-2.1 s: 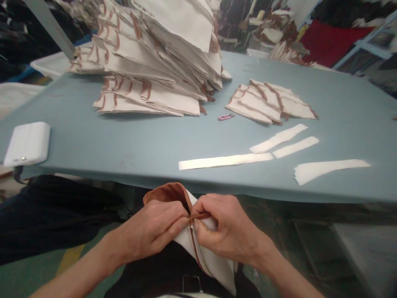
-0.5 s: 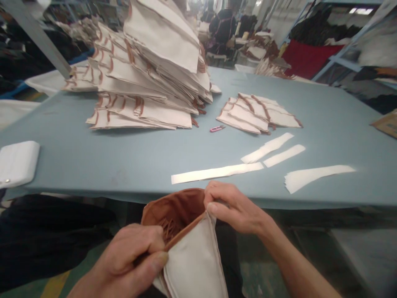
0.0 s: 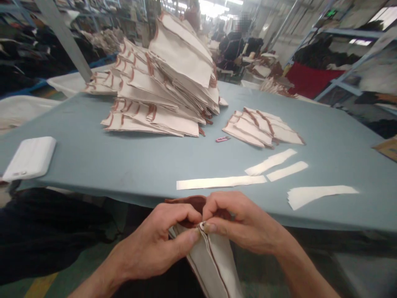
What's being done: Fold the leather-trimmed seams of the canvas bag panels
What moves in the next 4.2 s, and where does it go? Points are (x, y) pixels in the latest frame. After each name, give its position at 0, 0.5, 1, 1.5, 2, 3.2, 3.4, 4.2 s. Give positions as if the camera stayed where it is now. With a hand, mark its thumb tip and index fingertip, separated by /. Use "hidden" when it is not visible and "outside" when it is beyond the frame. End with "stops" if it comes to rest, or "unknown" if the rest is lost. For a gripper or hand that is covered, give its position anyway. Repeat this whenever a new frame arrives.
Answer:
canvas bag with brown leather trim: (208, 252) (199, 254) (204, 251) (201, 254) (202, 243) (184, 231) (184, 235) (180, 251)
left hand: (197, 228)/(195, 240) (192, 225)/(196, 242) (194, 233)/(195, 247) (194, 233)/(194, 246) (192, 227)/(197, 237) (189, 228)/(189, 241) (187, 227)/(186, 241) (178, 236)/(176, 253)
right hand: (198, 225)/(211, 231) (204, 224)/(204, 231) (196, 237)/(205, 235) (194, 236)/(204, 235) (203, 223)/(203, 228) (188, 238)/(192, 235) (186, 240)/(190, 238) (187, 235)/(192, 237)

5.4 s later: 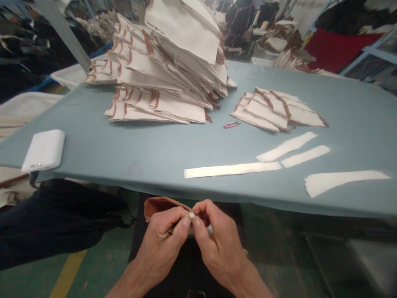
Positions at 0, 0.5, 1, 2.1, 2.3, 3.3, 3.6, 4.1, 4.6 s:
canvas bag with brown leather trim: (183, 217) (179, 223) (179, 217) (192, 216) (192, 214) (191, 212) (189, 215) (212, 235) (225, 233)
long white fabric strip: (233, 169) (233, 169) (229, 168) (237, 167) (246, 167) (371, 167) (263, 173) (232, 208) (232, 214)
left hand: (189, 215)/(190, 236) (179, 210)/(182, 226) (169, 200)/(170, 217) (187, 186)/(189, 174) (187, 185)/(189, 174) (188, 178)/(187, 168) (222, 213)/(225, 210) (210, 203)/(223, 186) (231, 201)/(229, 208)
right hand: (194, 217)/(192, 222) (209, 226)/(194, 215) (188, 173)/(192, 176) (285, 149)/(277, 154) (310, 151)/(303, 149) (395, 141)/(384, 151) (292, 142)/(285, 164) (246, 184)/(247, 212) (261, 195)/(242, 202)

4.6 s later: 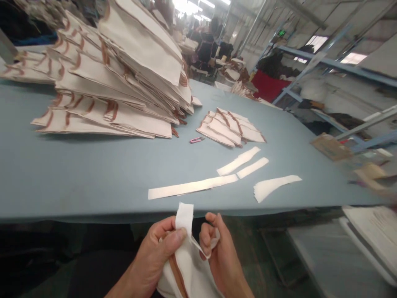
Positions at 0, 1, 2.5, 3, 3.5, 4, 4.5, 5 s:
canvas bag with brown leather trim: (183, 269) (177, 231) (143, 285) (149, 291) (134, 267) (138, 264) (139, 259) (135, 268)
long white fabric strip: (194, 240) (211, 182) (167, 243) (168, 251) (158, 295) (185, 245) (163, 257) (165, 252)
left hand: (188, 231)/(190, 235) (178, 195)/(176, 204) (150, 240)/(149, 262) (153, 243)/(151, 264) (117, 226)/(126, 252) (132, 241)/(134, 265) (151, 237)/(148, 257) (149, 234)/(145, 261)
right hand: (220, 214)/(205, 223) (231, 166)/(232, 163) (155, 243)/(152, 228) (156, 239)/(166, 250) (153, 290)/outside (157, 274)/(156, 288) (161, 253)/(165, 274) (158, 245)/(163, 258)

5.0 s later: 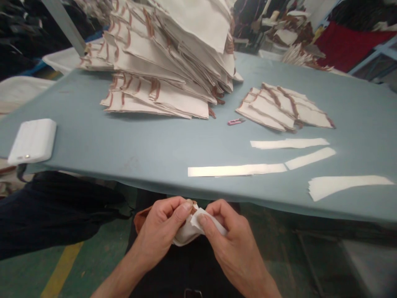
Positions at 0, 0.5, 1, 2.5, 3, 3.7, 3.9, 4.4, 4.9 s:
canvas bag with brown leather trim: (183, 228) (184, 224) (181, 224) (191, 237) (185, 237) (186, 243) (188, 245) (185, 251) (181, 253)
long white fabric strip: (208, 222) (209, 218) (205, 218) (208, 254) (200, 266) (191, 282) (195, 278) (196, 284) (196, 292)
left hand: (195, 202)/(190, 224) (194, 201)/(190, 221) (189, 203)/(191, 219) (187, 223)/(196, 232) (175, 225)/(185, 233) (175, 241)/(196, 241) (176, 236)/(192, 239) (188, 239)/(168, 254) (209, 249)/(175, 266)
right hand: (201, 214)/(206, 226) (199, 212)/(204, 224) (194, 212)/(201, 222) (203, 216)/(190, 200) (194, 219)/(196, 223) (191, 242)/(198, 246) (193, 233)/(200, 241) (204, 238)/(206, 252) (196, 250)/(211, 266)

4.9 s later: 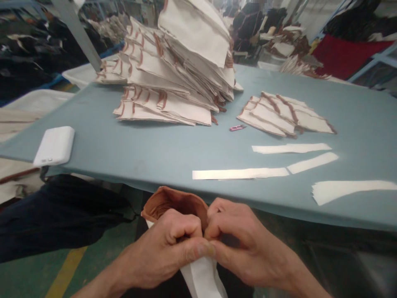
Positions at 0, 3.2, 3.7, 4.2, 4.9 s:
stack of canvas bags: (158, 109) (142, 129) (139, 134) (151, 142) (151, 140)
canvas bag with brown leather trim: hidden (154, 132) (152, 140) (168, 150) (159, 143)
left hand: (215, 241)/(183, 256) (143, 133)/(146, 132) (143, 142)/(145, 141) (175, 153)/(185, 173) (121, 157)/(130, 151)

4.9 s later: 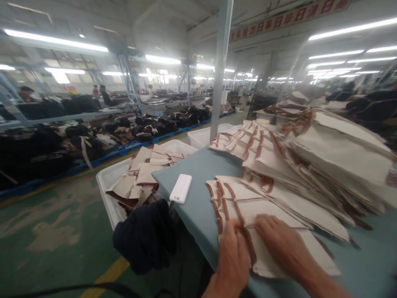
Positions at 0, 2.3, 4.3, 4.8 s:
stack of canvas bags: (264, 223) (239, 213) stops
canvas bag with brown leather trim: (282, 240) (272, 221) hidden hidden
left hand: (237, 230)/(244, 227) (247, 227)/(238, 214) (299, 277)/(319, 295) outside
right hand: (266, 226)/(259, 232) (296, 215)/(287, 214) unknown

